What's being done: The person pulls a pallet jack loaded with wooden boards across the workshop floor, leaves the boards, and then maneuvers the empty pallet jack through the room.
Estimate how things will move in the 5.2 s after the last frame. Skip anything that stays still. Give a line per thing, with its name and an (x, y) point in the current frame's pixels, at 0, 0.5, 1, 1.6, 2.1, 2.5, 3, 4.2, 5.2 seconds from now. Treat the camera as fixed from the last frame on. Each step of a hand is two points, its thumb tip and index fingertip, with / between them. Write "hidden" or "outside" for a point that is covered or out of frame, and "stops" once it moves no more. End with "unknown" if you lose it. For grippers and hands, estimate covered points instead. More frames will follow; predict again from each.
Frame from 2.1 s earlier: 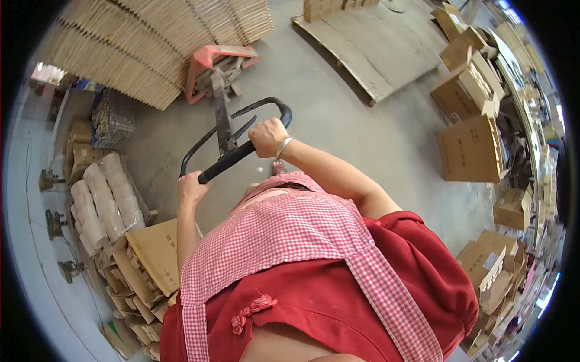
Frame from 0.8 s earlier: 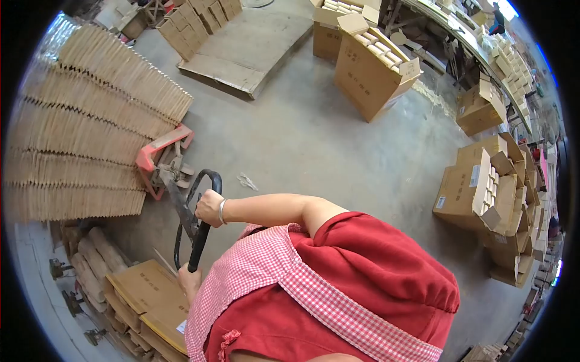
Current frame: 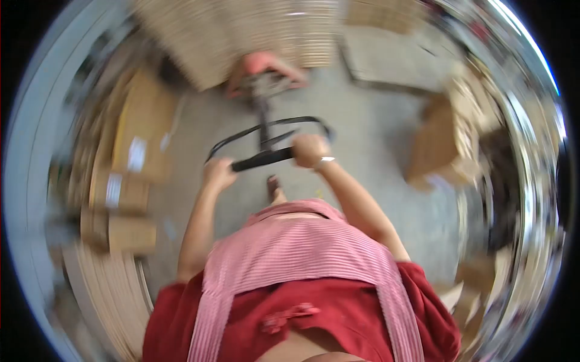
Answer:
red pallet jack with black handle: (265, 98) outside outside outside outside outside outside (142, 4) (141, 13)
tall wrapped stack of wooden boards: (237, 29) outside outside outside outside outside outside outside (132, 2)
left hand: (235, 171)/(234, 167) outside outside (153, 9)/(154, 10) (141, 12)/(140, 13) (133, 17)/(133, 17) (131, 18)/(131, 19) (125, 27)/(124, 28) (123, 40)/(122, 42)
right hand: (301, 155)/(302, 155) outside outside outside (162, 1)/(163, 1) (151, 5)/(152, 6) (150, 6)/(150, 6) (145, 11)/(146, 12) (142, 25)/(143, 25)

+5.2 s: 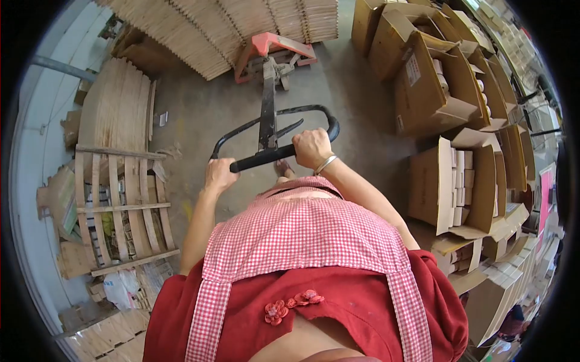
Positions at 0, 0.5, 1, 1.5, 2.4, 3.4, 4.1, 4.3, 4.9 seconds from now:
red pallet jack with black handle: (270, 80) (279, 84) (270, 94) (262, 81) (217, 289) (237, 304) (246, 318) (246, 317) (239, 333)
tall wrapped stack of wooden boards: (227, 25) (211, 25) (210, 43) (210, 37) (171, 278) (207, 294) (201, 312) (206, 311) (215, 332)
left hand: (237, 168)/(233, 169) (247, 174)/(242, 174) (235, 184)/(231, 184) (230, 173)/(227, 174) (234, 314)/(234, 313) (229, 330)/(227, 329) (233, 339)/(231, 339) (234, 339)/(231, 339) (234, 348)/(232, 347)
right hand: (300, 152)/(301, 148) (316, 156)/(316, 154) (297, 170)/(300, 171) (295, 158)/(295, 160) (275, 318)/(279, 318) (265, 336)/(267, 335) (268, 346)/(270, 345) (268, 345)/(269, 344) (266, 353)/(268, 351)

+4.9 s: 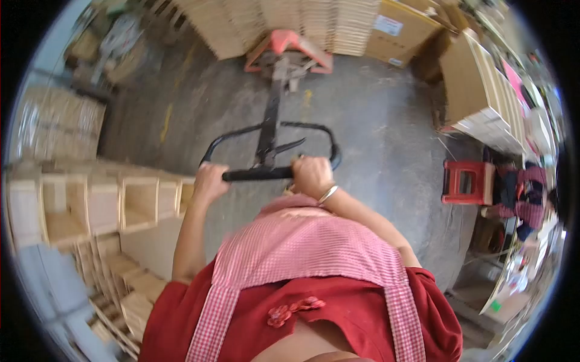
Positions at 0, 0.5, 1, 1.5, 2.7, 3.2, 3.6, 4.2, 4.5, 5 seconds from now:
red pallet jack with black handle: (281, 77) (294, 122) (285, 141) (269, 172) (358, 309) (349, 325) (340, 343) (324, 351) (309, 355) (293, 356)
tall wrapped stack of wooden boards: (276, 18) (319, 31) (302, 37) (264, 79) (386, 313) outside outside (307, 360) outside outside
left hand: (229, 180)/(224, 180) (268, 216)/(266, 217) (267, 237)/(264, 236) (261, 253)/(259, 251) (336, 336)/(334, 333) (317, 347)/(313, 344) (294, 350)/(287, 345) outside/(290, 361) outside/(284, 361) outside
right hand: (298, 171)/(299, 174) (341, 211)/(347, 204) (342, 223)/(345, 221) (328, 245)/(331, 242) (385, 320)/(387, 317) (362, 336)/(365, 333) outside/(345, 361) (333, 360)/(333, 358) outside outside

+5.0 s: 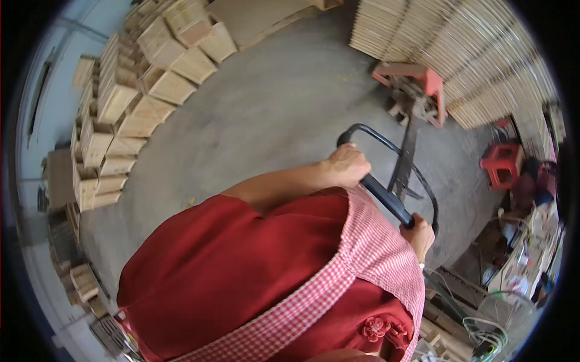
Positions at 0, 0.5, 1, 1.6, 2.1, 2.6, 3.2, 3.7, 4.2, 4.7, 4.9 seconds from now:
red pallet jack with black handle: (410, 110) (398, 113) (389, 120) (442, 124) (459, 159) (465, 181) (451, 160) (452, 154) (447, 163) (377, 180) (399, 198)
tall wrapped stack of wooden boards: (453, 50) (428, 35) (422, 29) (475, 69) (494, 88) hidden (497, 81) (493, 70) (430, 174) stops
left hand: (354, 176)/(355, 174) (369, 185)/(367, 184) (346, 190)/(343, 188) (365, 179)/(364, 174) (365, 190)/(360, 184) (358, 226)/(348, 204) (350, 209)/(343, 189) (348, 206)/(340, 188) (341, 203)/(338, 195) (294, 209)/(299, 208) (315, 220)/(319, 215)
right hand: (406, 224)/(412, 222) (408, 241)/(416, 241) (388, 245)/(399, 241) (408, 239)/(412, 241) (386, 246)/(413, 214) (391, 273)/(404, 255) (389, 276)/(397, 269) (390, 278)/(397, 270) (388, 282)/(392, 275) (332, 266)/(341, 265) (358, 270)/(361, 265)

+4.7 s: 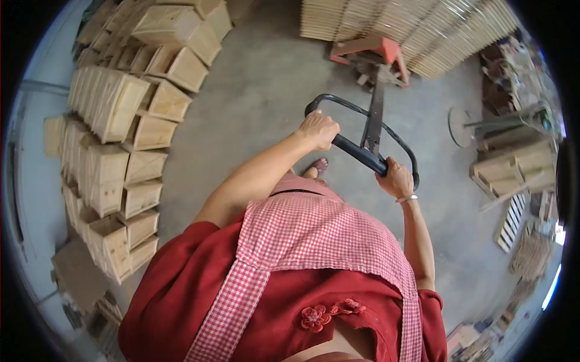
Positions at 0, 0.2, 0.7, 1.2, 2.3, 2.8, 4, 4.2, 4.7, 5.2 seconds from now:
red pallet jack with black handle: (374, 80) (398, 88) (489, 187) (484, 132) outside hidden outside outside outside outside
left hand: (322, 140)/(324, 137) (344, 139)/(345, 134) (427, 209)/(423, 198) (435, 267)/(430, 258) unknown
right hand: (380, 173)/(387, 168) (402, 167)/(401, 163) (476, 248)/(476, 243) (482, 266)/(490, 263) outside (179, 356)/(166, 344) outside outside outside outside

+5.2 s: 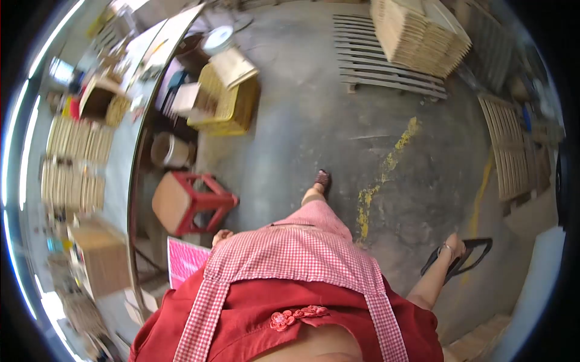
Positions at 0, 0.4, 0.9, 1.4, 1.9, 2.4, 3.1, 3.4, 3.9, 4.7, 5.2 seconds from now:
red pallet jack with black handle: (460, 257) (431, 247) (441, 179) (446, 90) (470, 71) (493, 122) (486, 203) (487, 229) (501, 226) (517, 199) (518, 198)
left hand: (232, 233)/(228, 231) (254, 101)/(252, 105) (303, 36)/(304, 37) (425, 39)/(447, 39) (517, 90)/(521, 85) (515, 71)/(516, 73) (521, 99)/(521, 104) (531, 142)/(530, 142) (515, 202)/(514, 201) (518, 216)/(517, 218) (523, 206)/(523, 205)
right hand: (453, 237)/(449, 243) (435, 186)/(441, 196) (400, 124)/(408, 133) (375, 44)/(390, 54) (486, 123)/(495, 127) (425, 34)/(418, 23) (448, 21)/(450, 15) (487, 55)/(487, 51) (517, 151)/(517, 147) (520, 170)/(519, 169) (524, 161)/(525, 159)

